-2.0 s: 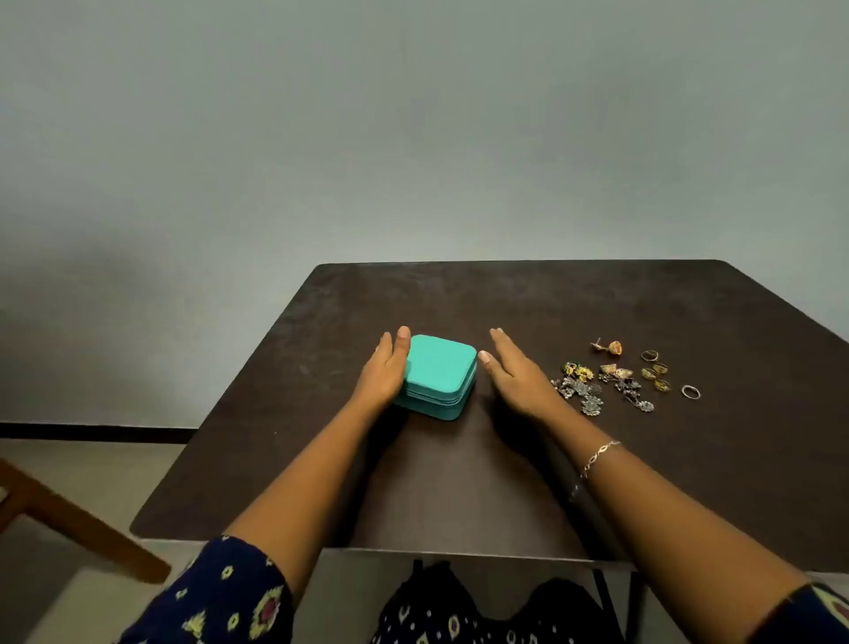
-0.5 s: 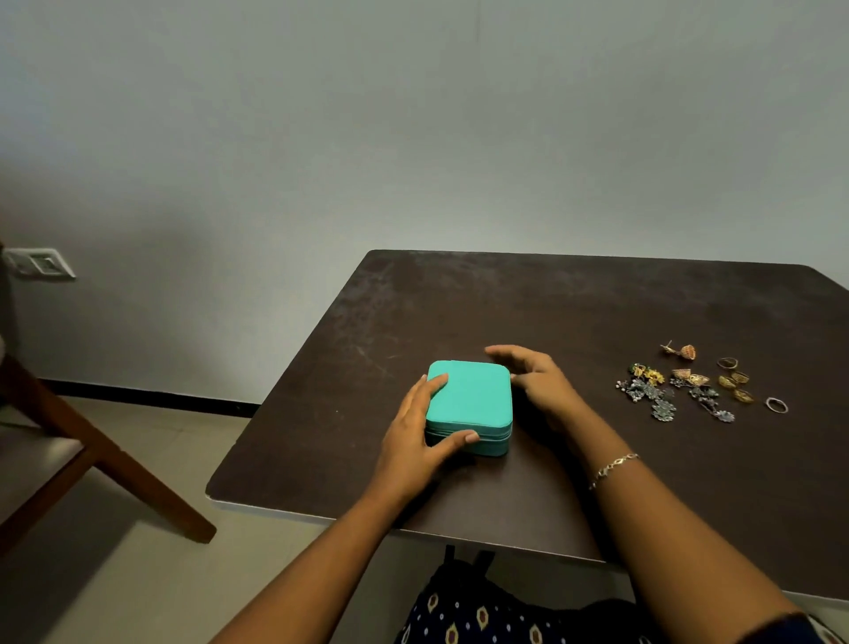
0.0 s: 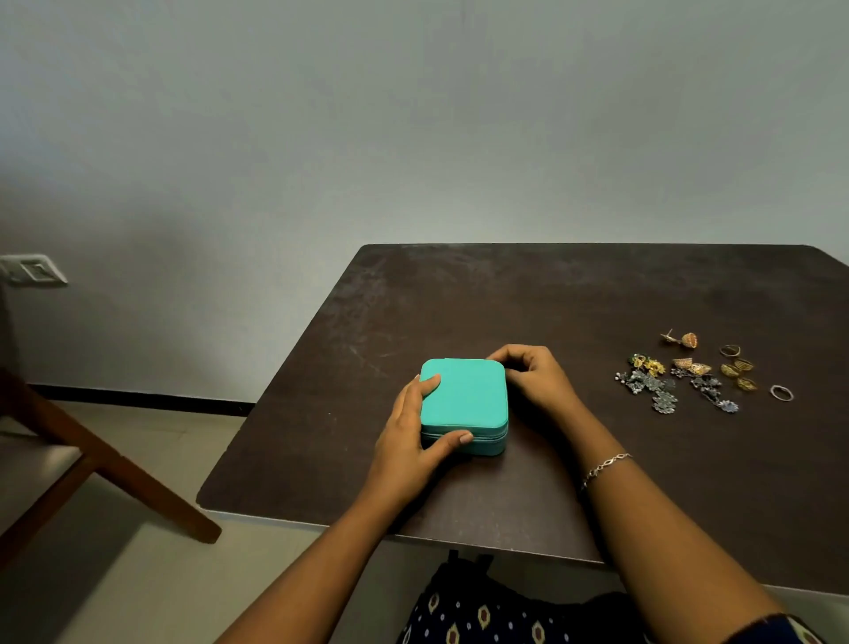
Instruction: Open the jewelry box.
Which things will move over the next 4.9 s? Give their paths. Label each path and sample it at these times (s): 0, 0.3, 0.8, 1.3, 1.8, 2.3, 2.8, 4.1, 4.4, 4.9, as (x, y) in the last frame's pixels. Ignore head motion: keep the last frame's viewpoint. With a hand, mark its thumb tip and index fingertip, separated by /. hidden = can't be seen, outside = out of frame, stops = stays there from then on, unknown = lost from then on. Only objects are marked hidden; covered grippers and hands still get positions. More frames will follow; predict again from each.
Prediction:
left hand: (468, 428)/(439, 372) (468, 428)/(439, 373) (467, 427)/(437, 373) (467, 425)/(437, 371) (463, 416)/(436, 388) (530, 476)/(481, 483) (502, 474)/(490, 476) (403, 403)/(389, 414) (403, 380)/(388, 390) (416, 362)/(426, 359)
right hand: (496, 378)/(481, 373) (500, 374)/(484, 370) (522, 385)/(513, 386) (520, 437)/(511, 435) (516, 379)/(513, 374) (467, 389)/(477, 356) (468, 389)/(479, 354) (468, 396)/(475, 358) (472, 399)/(474, 359) (467, 401)/(468, 363)

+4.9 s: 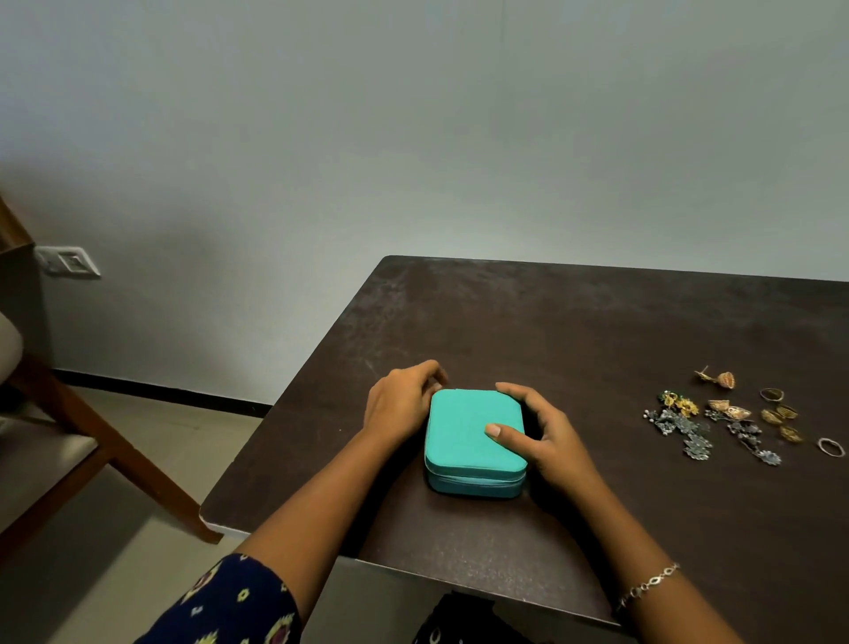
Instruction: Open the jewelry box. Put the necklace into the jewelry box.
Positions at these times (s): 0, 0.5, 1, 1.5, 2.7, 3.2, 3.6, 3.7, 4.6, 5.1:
left hand: (433, 383)/(443, 381) (428, 406)/(435, 403) (435, 387)/(447, 374) (474, 489)/(452, 383) (471, 490)/(446, 379) (471, 489)/(435, 381) (466, 456)/(443, 382) (467, 460)/(443, 382) (423, 388)/(427, 366) (433, 396)/(448, 381)
right hand: (485, 432)/(488, 390) (486, 432)/(490, 389) (485, 427)/(491, 386) (490, 488)/(484, 410) (501, 338)/(495, 362) (513, 340)/(522, 351) (473, 403)/(463, 397) (462, 412)/(455, 403) (464, 415)/(452, 412) (472, 395)/(469, 396)

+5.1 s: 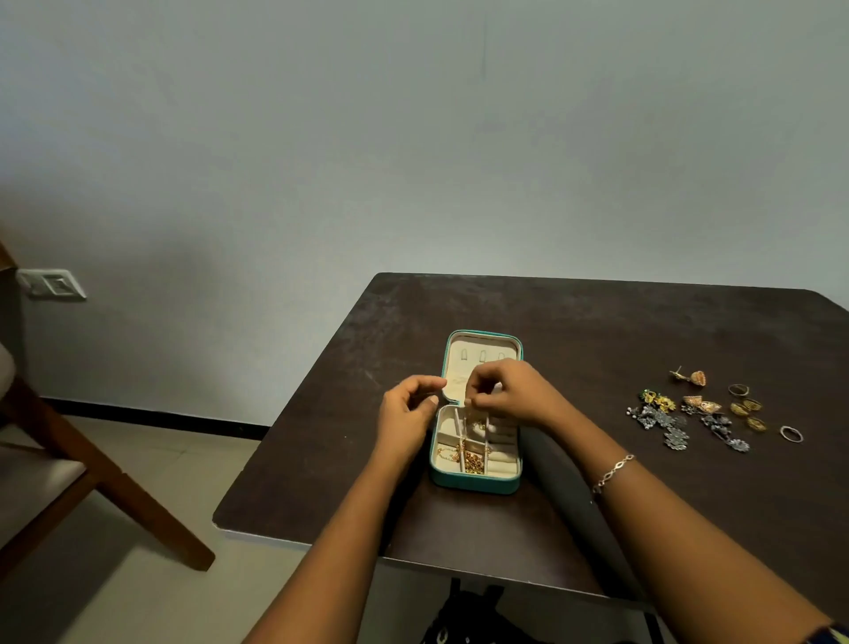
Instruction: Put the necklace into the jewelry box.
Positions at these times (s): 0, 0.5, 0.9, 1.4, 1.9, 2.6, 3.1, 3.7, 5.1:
beaded gold necklace with pearl pendant: (475, 422) (481, 384) (490, 342) (506, 323) (518, 353) (537, 410) (583, 409) (588, 428) (583, 439)
left hand: (434, 401)/(448, 386) (476, 379)/(472, 363) (460, 383)/(464, 380) (441, 381)/(445, 378) (415, 351)/(420, 346) (454, 321)/(462, 316) (543, 313)/(552, 310) (562, 355)/(581, 358) (537, 339)/(541, 343)
right hand: (471, 397)/(468, 400) (469, 352)/(464, 347) (500, 289)/(500, 284) (568, 245)/(570, 240) (607, 349)/(611, 349) (599, 474)/(605, 467) (604, 510)/(620, 515) (589, 504)/(594, 511) (596, 475)/(602, 488)

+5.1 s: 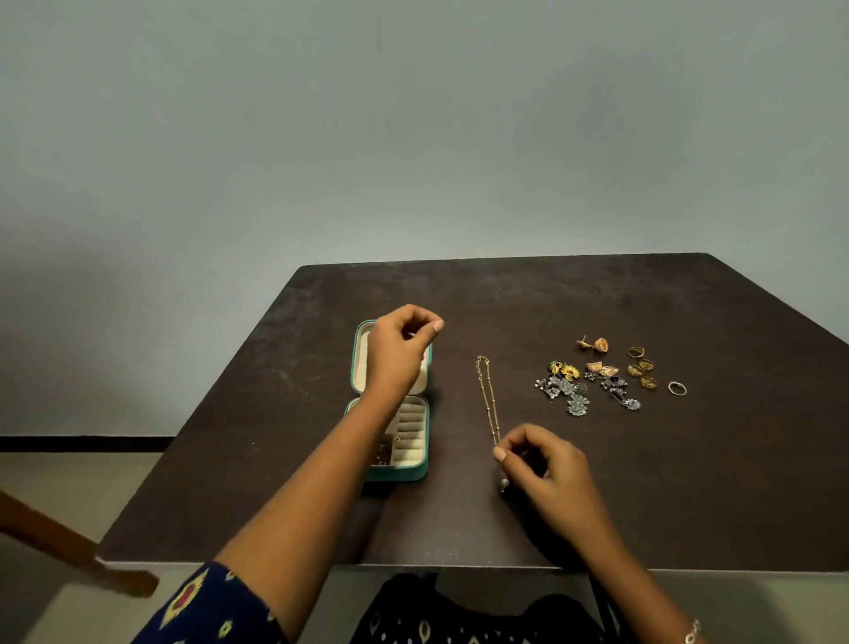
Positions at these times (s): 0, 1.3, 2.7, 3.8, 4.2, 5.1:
thin necklace with oval pendant: hidden hidden (307, 385) (384, 358) (463, 367) (554, 388)
left hand: (437, 323)/(441, 326) (364, 416)/(368, 411) (367, 394)/(373, 388) (362, 390)/(369, 390) (425, 418)/(416, 419) (549, 471)/(550, 482)
right hand: (495, 452)/(499, 463) (391, 437)/(382, 435) (391, 272)/(380, 261) (499, 292)/(486, 291) (540, 269)/(523, 269) (546, 295)/(530, 291)

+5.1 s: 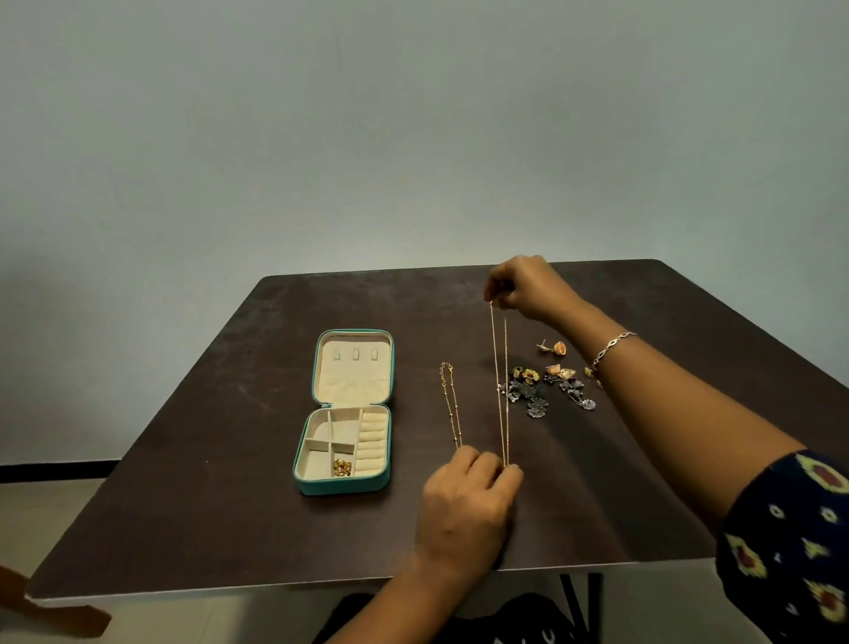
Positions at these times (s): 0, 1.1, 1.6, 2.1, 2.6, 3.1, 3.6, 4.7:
thin necklace with oval pendant: (501, 389) (473, 397) (444, 426) stops
gold twisted chain necklace: (341, 467) (341, 467) (341, 467) (341, 467) (338, 449) (334, 427) (332, 404) (369, 398)
left hand: (506, 471)/(508, 482) (520, 477)/(500, 488) (433, 426)/(431, 425) (315, 437)/(321, 427) (308, 442)/(322, 430) (336, 410)/(335, 405) (332, 414)/(332, 413) (324, 426)/(325, 428)
right hand: (504, 301)/(488, 297) (468, 354)/(460, 354) (444, 347)/(439, 344) (337, 449)/(331, 440) (340, 438)/(339, 439) (333, 394)/(328, 397) (342, 373)/(336, 375) (413, 350)/(401, 340)

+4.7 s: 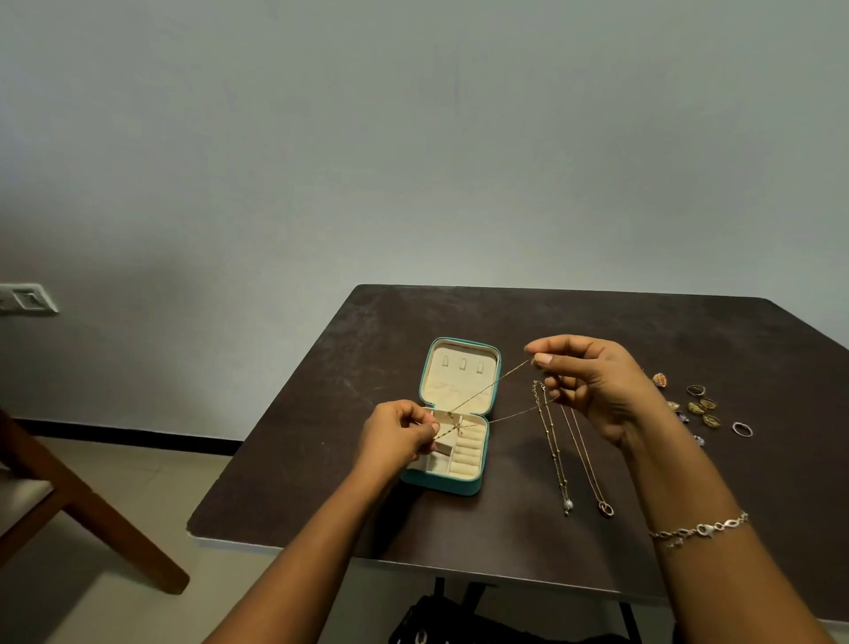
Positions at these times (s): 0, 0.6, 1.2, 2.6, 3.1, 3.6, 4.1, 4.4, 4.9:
gold twisted chain necklace: (488, 402) (504, 393) (519, 393) (500, 402) (528, 397) (546, 401) (578, 376) (576, 381) (539, 426)
left hand: (435, 424)/(438, 426) (418, 400)/(423, 396) (427, 410)/(451, 406) (403, 327)/(405, 324) (427, 357)/(422, 353) (438, 427)/(449, 380) (494, 419)/(508, 402) (546, 457)/(555, 447) (554, 499)/(543, 515)
right hand: (534, 362)/(526, 351) (583, 379)/(579, 369) (607, 377)/(590, 368) (600, 453)/(588, 472) (677, 411)/(647, 413) (683, 395)/(636, 390) (651, 306)/(648, 309) (602, 300)/(601, 307) (530, 346)/(531, 344)

